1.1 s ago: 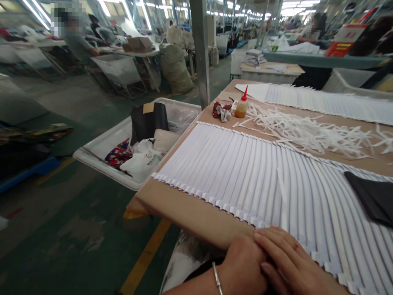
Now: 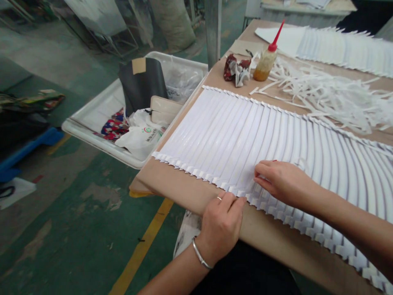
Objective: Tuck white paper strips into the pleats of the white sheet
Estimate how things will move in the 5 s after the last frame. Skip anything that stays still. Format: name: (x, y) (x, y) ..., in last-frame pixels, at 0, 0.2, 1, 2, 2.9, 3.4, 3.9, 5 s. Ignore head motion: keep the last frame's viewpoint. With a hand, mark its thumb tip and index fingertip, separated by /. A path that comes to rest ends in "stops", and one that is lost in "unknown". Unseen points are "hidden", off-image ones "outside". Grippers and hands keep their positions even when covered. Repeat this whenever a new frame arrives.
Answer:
white paper strip: (270, 174) (271, 172) (266, 149) (261, 145) (260, 149) (256, 156) (263, 153) hidden
white paper strip: hidden hidden hidden hidden hidden hidden (329, 99) (290, 209)
left hand: (240, 207)/(247, 200) (243, 201)/(249, 192) (243, 200)/(248, 189) (241, 195)/(248, 188) (238, 191)/(247, 187) unknown
right hand: (257, 178)/(262, 182) (257, 176)/(261, 180) (271, 138)/(273, 140) (276, 111)/(275, 114) (274, 111)/(274, 113) (270, 94)/(270, 96) (323, 111)/(324, 117) (308, 200)/(313, 208)

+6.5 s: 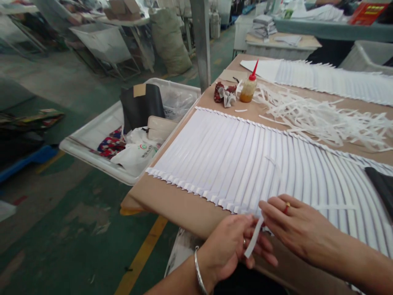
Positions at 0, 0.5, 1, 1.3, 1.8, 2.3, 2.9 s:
white paper strip: (265, 209) (262, 220) (240, 184) (239, 179) (244, 170) (238, 158) (239, 157)
left hand: (254, 215)/(265, 229) (250, 233)/(253, 249) (220, 216)/(225, 215) (222, 210)/(228, 202) (225, 206)/(230, 195) (223, 206)/(230, 196) (222, 204)/(229, 194)
right hand: (272, 224)/(269, 225) (248, 231)/(249, 233) (236, 191)/(242, 195) (235, 188)/(240, 192) (238, 182)/(242, 184) (245, 155)/(247, 157) (250, 141)/(251, 142)

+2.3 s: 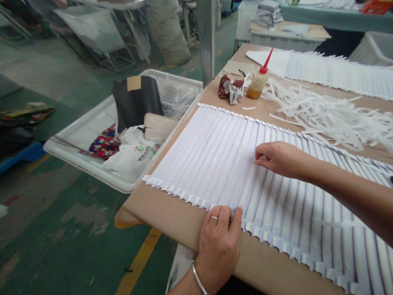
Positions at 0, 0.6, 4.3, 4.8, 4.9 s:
white paper strip: hidden hidden (282, 237) (284, 197) (278, 193)
left hand: (235, 223)/(241, 210) (234, 222)/(241, 209) (253, 272)/(255, 280) (240, 234)/(244, 238) (231, 229)/(235, 230)
right hand: (257, 162)/(259, 163) (262, 145)/(263, 146) unknown

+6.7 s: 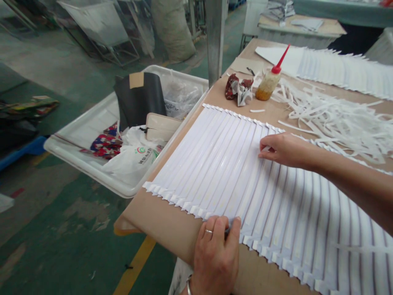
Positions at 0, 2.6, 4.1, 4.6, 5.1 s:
white paper strip: hidden (305, 258) (238, 188) (250, 169) (245, 166)
left hand: (231, 232)/(240, 220) (272, 265)/(277, 273) (225, 230)/(230, 216) (224, 227)/(230, 213) (221, 225)/(229, 213)

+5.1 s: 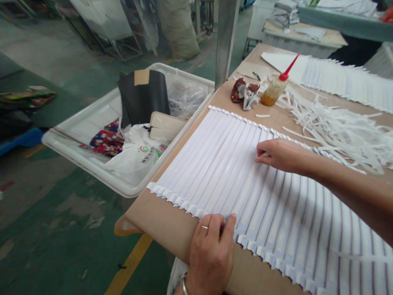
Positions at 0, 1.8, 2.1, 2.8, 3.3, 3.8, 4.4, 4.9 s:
white paper strip: hidden hidden (291, 126) (345, 243) (327, 270) (246, 201) (240, 193) (247, 171)
right hand: (258, 157)/(262, 159) (296, 120)/(298, 125) (291, 129)/(291, 132) (276, 272)/(276, 280) (260, 272)/(257, 274) (237, 210)/(242, 212) (234, 200)/(242, 204) (252, 162)/(254, 165)

